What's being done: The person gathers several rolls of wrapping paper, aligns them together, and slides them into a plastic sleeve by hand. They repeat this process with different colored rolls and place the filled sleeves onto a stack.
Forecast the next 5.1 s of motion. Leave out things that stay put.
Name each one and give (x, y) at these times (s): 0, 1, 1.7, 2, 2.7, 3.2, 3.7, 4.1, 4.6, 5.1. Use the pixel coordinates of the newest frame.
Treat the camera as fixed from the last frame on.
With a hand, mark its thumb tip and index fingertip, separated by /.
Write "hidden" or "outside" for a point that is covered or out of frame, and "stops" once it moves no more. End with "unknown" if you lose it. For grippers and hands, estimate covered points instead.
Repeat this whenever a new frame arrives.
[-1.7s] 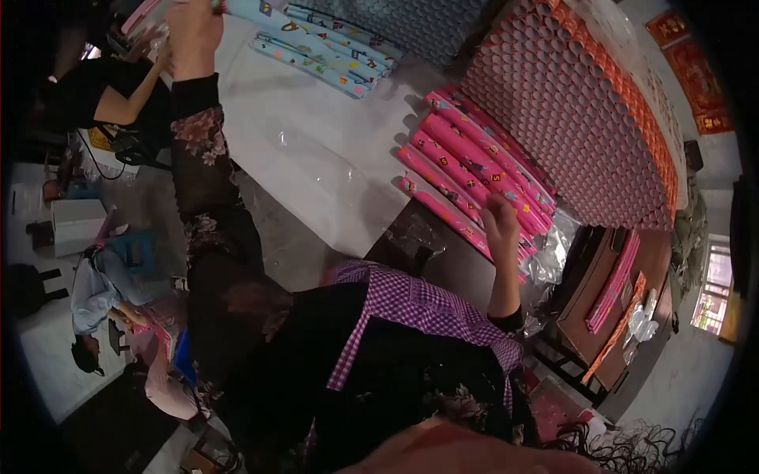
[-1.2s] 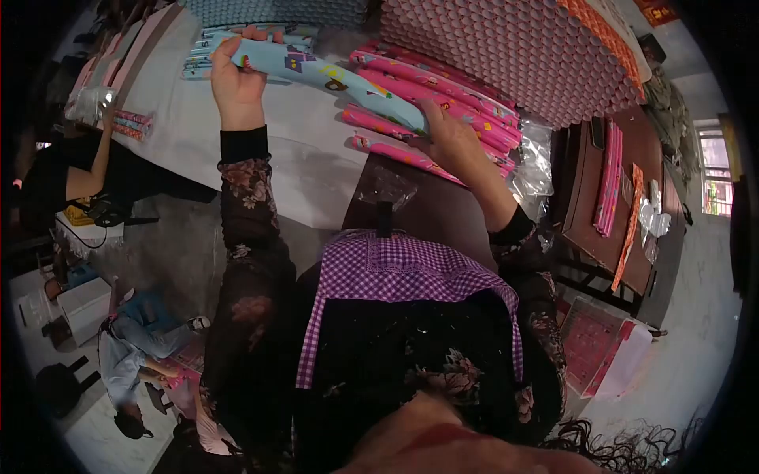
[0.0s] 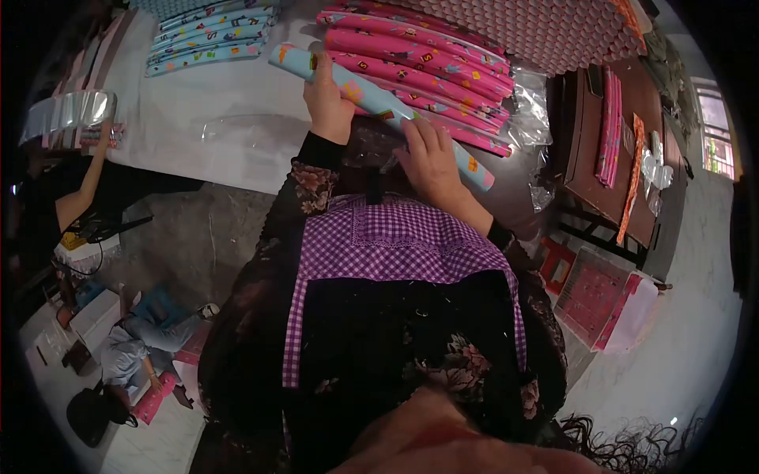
light blue wrapping paper roll: (382, 105) (402, 125) (403, 136) (405, 147) (433, 84) (460, 48) (428, 105) (426, 115) (421, 129) (424, 158)
left hand: (323, 54)/(325, 55) (390, 112)/(385, 77) (375, 118)/(380, 109) (373, 123)/(386, 113) (364, 125)/(346, 124) (427, 140)/(422, 123) (401, 111)/(431, 82) (392, 110)/(425, 97) (383, 112)/(424, 123) (390, 149)/(397, 138)
right hand: (401, 151)/(406, 121) (421, 139)/(427, 131) (414, 156)/(417, 135) (417, 174)/(410, 164) (537, 111)/(558, 102) (443, 53)/(454, 51) (438, 128)/(434, 103) (438, 137)/(428, 110) (423, 145)/(426, 123) (414, 164)/(413, 146)

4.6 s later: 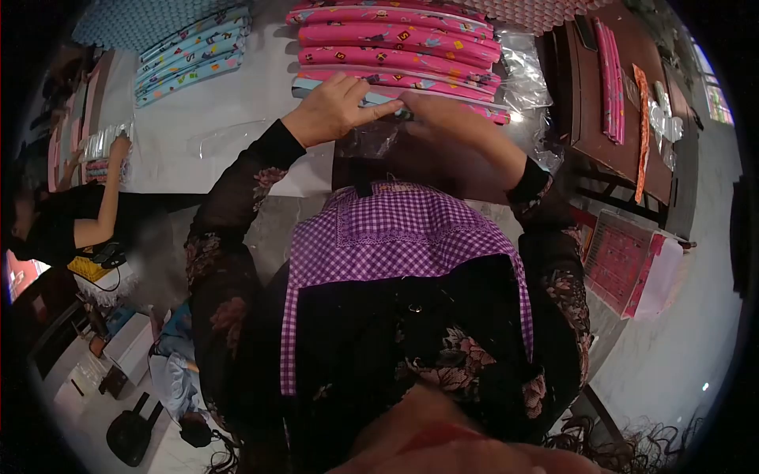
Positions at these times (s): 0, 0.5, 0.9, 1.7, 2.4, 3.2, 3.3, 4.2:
light blue wrapping paper roll: (401, 110) (413, 139) (413, 139) (407, 116) (406, 115) (404, 119) (404, 118) (401, 111)
pink wrapping paper roll: (413, 98) (413, 98) (413, 98) (413, 98) (401, 93) stops
left hand: (358, 101)/(401, 103) (376, 136)/(380, 123) (370, 138)/(375, 121) (347, 111)/(345, 98) (321, 89)/(314, 91) (320, 95)/(321, 91) (319, 97)/(322, 92) (316, 101)/(321, 95)
right hand: (406, 126)/(406, 103) (404, 147)/(401, 128) (401, 147)/(396, 126) (386, 123)/(381, 104) (379, 120)/(375, 101) (379, 123)/(373, 106) (378, 123)/(372, 104) (375, 118)/(375, 101)

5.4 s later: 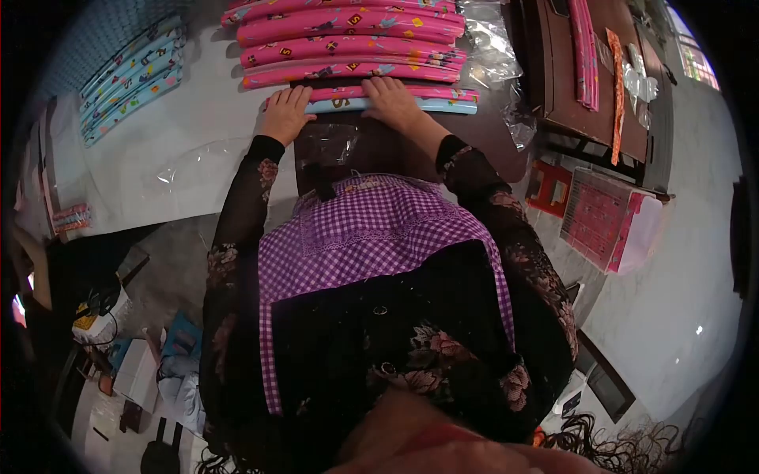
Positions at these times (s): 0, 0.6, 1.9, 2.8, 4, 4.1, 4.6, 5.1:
light blue wrapping paper roll: (368, 104) (374, 116) (373, 112) (384, 117) stops
pink wrapping paper roll: (368, 91) (375, 102) (377, 100) (384, 103) stops
left hand: (312, 115)/(308, 87) (319, 123)/(318, 93) (278, 110)/(275, 118) (317, 120)/(309, 91) stops
right hand: (365, 112)/(365, 81) (382, 127)/(382, 92) (360, 125)/(355, 92) stops

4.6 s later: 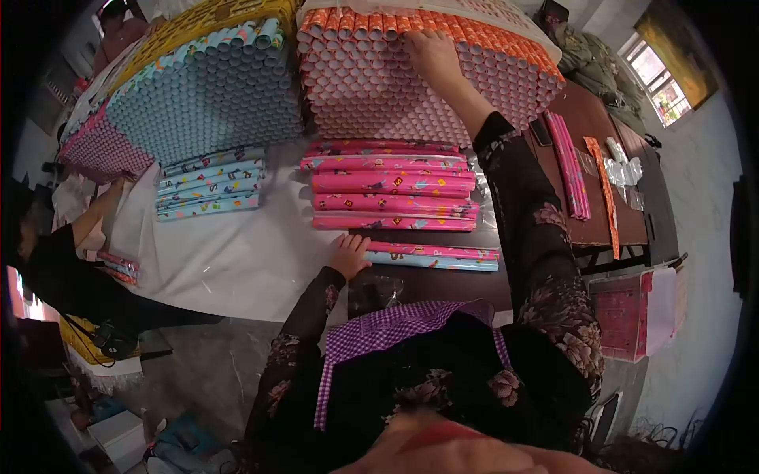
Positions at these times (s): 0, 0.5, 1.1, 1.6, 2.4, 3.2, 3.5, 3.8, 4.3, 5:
orange wrapping paper roll: (404, 21) (374, 20) (387, 26) (390, 41) (392, 63) (424, 258) (427, 276) (423, 274) (413, 276) (415, 276)
left hand: (370, 263)/(367, 238) (369, 263)/(366, 238) (369, 263)/(367, 238) (369, 264)/(366, 238) (370, 263)/(367, 238) (367, 262)/(366, 238) (360, 255)/(369, 237) (355, 251)/(367, 237) (361, 250)/(365, 236) (373, 252)/(373, 238)
right hand: (409, 46)/(411, 37) (396, 32)/(396, 25) (399, 59)/(399, 55) (420, 51)/(409, 59) (401, 63)/(383, 67) (485, 306)/(488, 290) (495, 301)/(494, 286) (488, 294)/(488, 278) (475, 292)/(474, 277) (471, 290)/(470, 276)

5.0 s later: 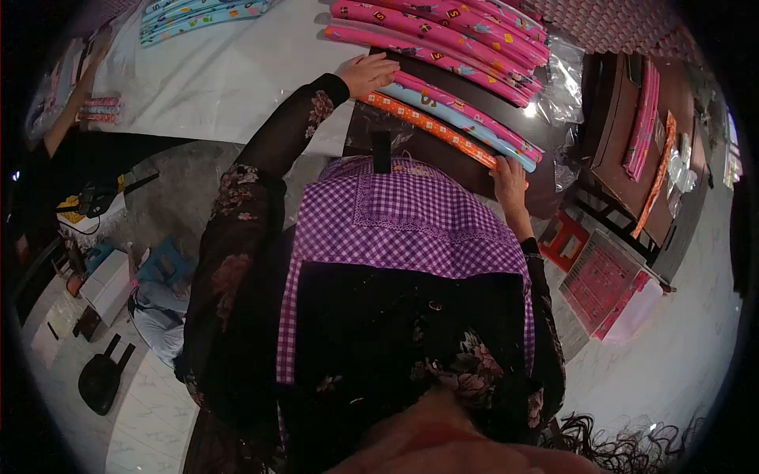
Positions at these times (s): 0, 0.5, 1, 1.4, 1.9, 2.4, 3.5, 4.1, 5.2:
light blue wrapping paper roll: (453, 117) (463, 123) (465, 123) (466, 121) (466, 122) (463, 122) (467, 125) (460, 119) (454, 113)
pink wrapping paper roll: (459, 105) (470, 112) (471, 111) (472, 109) (470, 109) (467, 109) (472, 114) (465, 108) (458, 102)
orange wrapping paper roll: (435, 127) (454, 137) (458, 134) (460, 132) (460, 133) (456, 133) (462, 134) (454, 130) (448, 124)
left hand: (392, 83)/(398, 65) (390, 119)/(405, 72) (388, 115)/(405, 72) (390, 114)/(404, 72) (390, 113)/(406, 72) (393, 114)/(414, 79) (392, 117)/(411, 75) (390, 117)/(409, 74) (373, 67)/(373, 53)
right hand: (493, 172)/(499, 156) (498, 171)/(506, 159) (500, 164)/(515, 155) (471, 147)/(489, 109) (485, 121)/(485, 108) (483, 119)/(483, 108) (468, 146)/(479, 105) (436, 131)/(438, 87) (437, 129)/(439, 84)

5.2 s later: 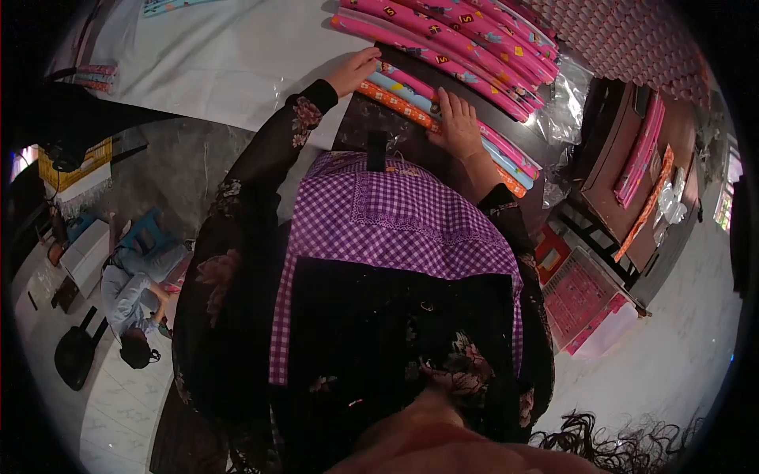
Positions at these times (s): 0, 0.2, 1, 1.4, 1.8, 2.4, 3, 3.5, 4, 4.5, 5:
light blue wrapping paper roll: (453, 120) (455, 120) (454, 117) (456, 118) (458, 118) (468, 126) (467, 151) (464, 151) (471, 143) (466, 148) (480, 152)
pink wrapping paper roll: (459, 109) (461, 110) (461, 109) (464, 109) (465, 112) (476, 119) (474, 142) (467, 141) (476, 133) (471, 137) (486, 140)
orange wrapping paper roll: (446, 130) (448, 131) (446, 130) (449, 128) (452, 128) (459, 134) (459, 160) (458, 163) (463, 153) (460, 159) (472, 161)
clear plastic sleeve: (291, 95) (291, 95) (291, 95) (291, 95) (291, 95) (305, 106) (292, 98) (289, 99) (282, 112) (287, 117) (309, 115)
left hand: (378, 63)/(380, 48) (390, 106)/(404, 67) (397, 111)/(411, 73) (374, 99)/(361, 87) (383, 66)/(387, 51) (401, 128)/(379, 107) (367, 117)/(368, 100) (363, 108)/(373, 97) (372, 115)/(372, 98) (371, 106)/(365, 104) (395, 95)/(392, 92)
right hand: (433, 133)/(442, 88) (432, 132)/(443, 88) (407, 113)/(418, 70) (411, 108)/(417, 70) (416, 113)/(420, 73) (423, 108)/(430, 74) (428, 145)/(428, 104) (424, 149)/(418, 112) (429, 137)/(425, 98) (422, 141)/(415, 107) (435, 141)/(431, 104)

